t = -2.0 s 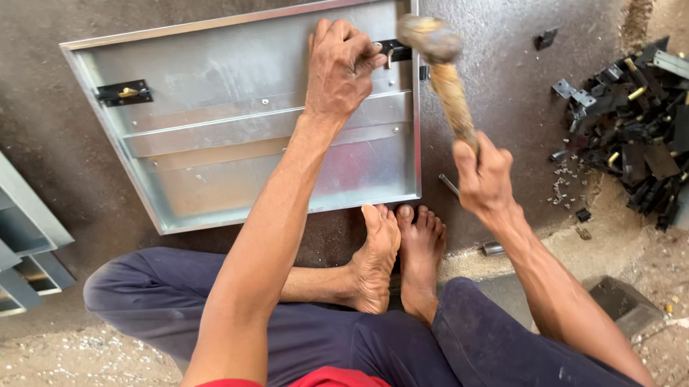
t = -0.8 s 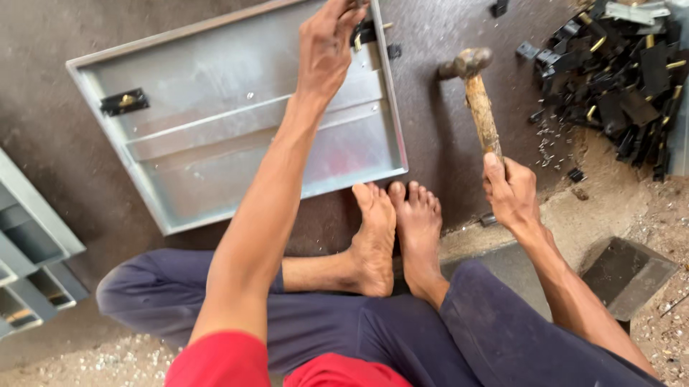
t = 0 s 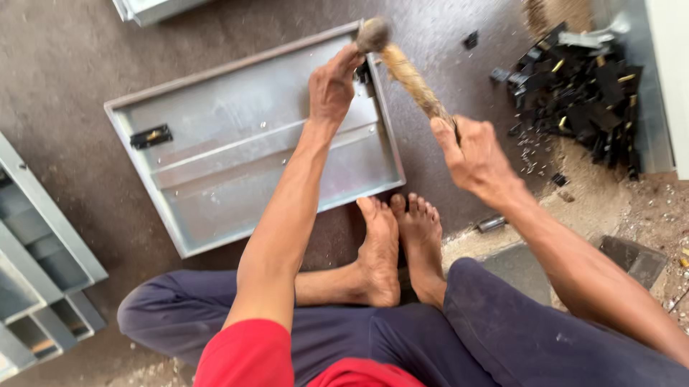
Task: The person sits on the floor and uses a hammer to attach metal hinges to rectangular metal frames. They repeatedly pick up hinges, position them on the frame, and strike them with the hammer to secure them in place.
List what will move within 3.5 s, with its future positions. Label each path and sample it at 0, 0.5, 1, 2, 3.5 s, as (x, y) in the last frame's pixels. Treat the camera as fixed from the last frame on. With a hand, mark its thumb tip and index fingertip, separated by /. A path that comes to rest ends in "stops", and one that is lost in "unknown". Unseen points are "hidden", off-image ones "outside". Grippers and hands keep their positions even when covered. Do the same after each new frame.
ball-peen hammer with wooden handle: (411, 84) (479, 113) (472, 123) (472, 123) (453, 128)
thin steel punch: (360, 54) (492, 92) stops
thick cylindrical steel punch: (491, 224) (491, 224) (446, 205) (352, 56) (331, 28)
left hand: (354, 61)/(360, 45) (470, 205)/(465, 196) (446, 226)/(446, 210) (357, 65)/(354, 41) (339, 46)/(355, 46)
right hand: (445, 124)/(458, 152) (493, 149)/(503, 167) (364, 97)/(367, 84) (490, 164)/(516, 152) (470, 173)/(480, 187)

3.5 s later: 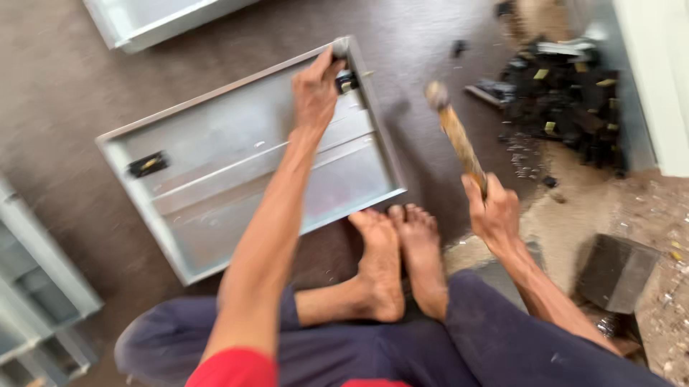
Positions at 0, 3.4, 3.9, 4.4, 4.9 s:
ball-peen hammer with wooden handle: (458, 140) (408, 138) (435, 140) (420, 125) (415, 163)
rectangular sheet-metal frame panel: (256, 159) hidden hidden hidden (298, 168)
thick cylindrical steel punch: (340, 49) (462, 133) stops
right hand: (475, 183)/(485, 196) (430, 185)/(438, 205) (441, 191)/(440, 203) (442, 181)/(439, 200) (435, 205)/(436, 207)

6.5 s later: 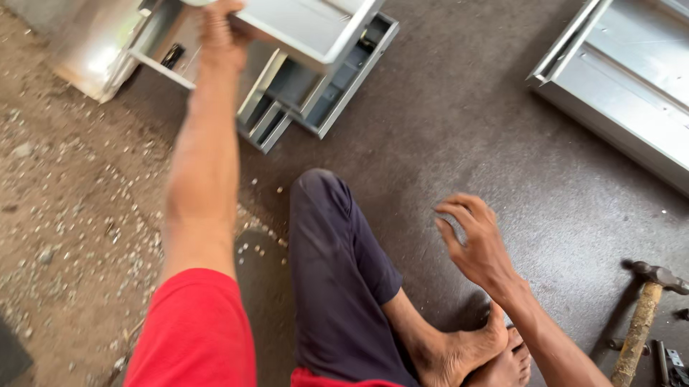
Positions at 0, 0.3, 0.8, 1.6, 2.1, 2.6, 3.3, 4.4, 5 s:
rectangular sheet-metal frame panel: (307, 16) (286, 19) (286, 19) hidden hidden hidden hidden hidden hidden
rectangular sheet-metal frame panel: (635, 70) (635, 70) (669, 153) (512, 161) stops
black hinge with brass pin: hidden hidden hidden hidden outside (542, 245) (520, 227) (590, 249) (580, 247)
left hand: (238, 4)/outside outside (569, 184)/(605, 159) (502, 249)/(504, 242) (619, 350)/(617, 337) (521, 248)/(551, 224) (505, 220)/(512, 219) (567, 247)/(576, 238) (563, 244)/(570, 239)
right hand: (440, 224)/(440, 210) (538, 223)/(543, 211) (597, 202)/(582, 170) outside outside outside (640, 342)/(635, 334) (593, 260)/(593, 271) (631, 348)/(647, 350)

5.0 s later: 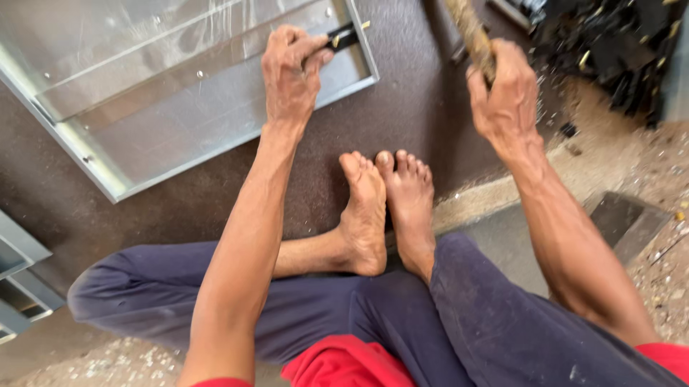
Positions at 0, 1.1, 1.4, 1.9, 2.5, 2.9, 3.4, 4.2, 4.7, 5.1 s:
ball-peen hammer with wooden handle: (469, 30) (445, 94) (477, 177) (482, 164) (442, 124) (390, 80) (458, 130) (437, 133) (394, 79) (395, 88)
thin steel punch: (510, 13) (510, 13) (510, 13) (527, 0) (325, 20) (333, 25) (351, 39) (515, 155) stops
thick cylindrical steel punch: (461, 52) (461, 52) (461, 52) (461, 52) (461, 52) (461, 52) (461, 52) (329, 24) (341, 16) (339, 14)
left hand: (332, 51)/(329, 40) (333, 53)/(327, 38) (473, 40)/(474, 23) (490, 8)/outside (329, 25)/(328, 2) (335, 26)/(338, 8) (353, 50)/(342, 43) (327, 35)/(327, 5) (329, 27)/(338, 8) (322, 31)/(328, 3)
right hand: (474, 71)/(488, 57) (457, 147)/(456, 162) (479, 210)/(484, 219) (484, 204)/(489, 214) (465, 162)/(466, 187) (428, 127)/(445, 155) (465, 168)/(469, 180) (457, 167)/(461, 194) (426, 127)/(437, 146) (426, 141)/(433, 145)

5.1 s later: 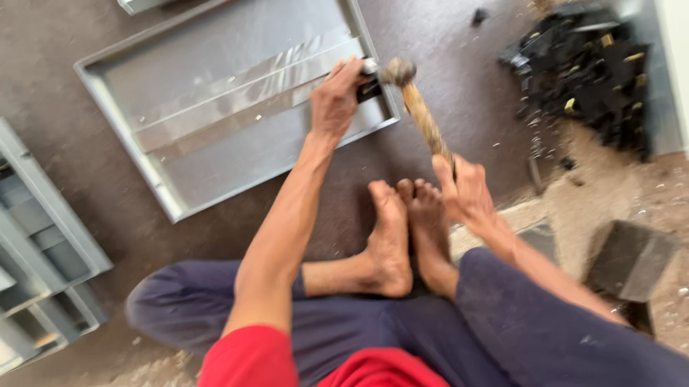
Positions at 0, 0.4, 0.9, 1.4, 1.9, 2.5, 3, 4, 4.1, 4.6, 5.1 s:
ball-peen hammer with wooden handle: (423, 120) (477, 181) (485, 178) (485, 178) (485, 178) (485, 178) (485, 178) (416, 126) (416, 122) (410, 124) (416, 124)
thick cylindrical steel punch: (369, 69) (418, 144) (470, 224) stops
black hinge with brass pin: (369, 89) (356, 102) (350, 96) (363, 94) (356, 104) (376, 69) (365, 82) stops
left hand: (356, 82)/(362, 61) (361, 105)/(355, 99) (345, 147)/(323, 122) (357, 107)/(352, 95) (350, 130)/(334, 101) (349, 135)/(323, 136) (346, 147)/(332, 139) (349, 142)/(340, 138) stops
right hand: (449, 168)/(454, 173) (495, 202)/(497, 204) (522, 136)/(521, 134) (529, 140)/(523, 133) (474, 165)/(476, 158) (385, 134)/(387, 109) (477, 208)/(505, 190) (428, 172)/(429, 192) (431, 173)/(434, 194) (424, 172)/(430, 189) (434, 169)/(437, 190)

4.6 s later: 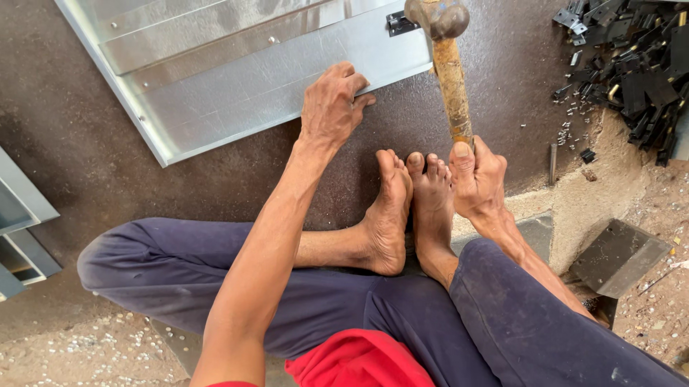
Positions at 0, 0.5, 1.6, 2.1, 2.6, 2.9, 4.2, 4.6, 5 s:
ball-peen hammer with wooden handle: (451, 84) (458, 85) (453, 78) (557, 45) (481, 117) (586, 108) (531, 147) stops
rectangular sheet-metal frame panel: (250, 34) (250, 33) (248, 12) (254, 6) (251, 29) (251, 10) outside (317, 50) (317, 50)
left hand: (372, 99)/(363, 88) (370, 99)/(362, 88) (385, 7)/outside outside (379, 26)/(357, 18) (384, 11)/(360, 1) unknown
right hand: (459, 142)/(457, 161) (470, 141)/(464, 163) (474, 138)/(462, 157) (528, 141)/(496, 156) (487, 164)/(482, 181) (507, 155)/(492, 161) (447, 109)/(503, 39) (461, 97)/(460, 84) (615, 93)/(647, 69)

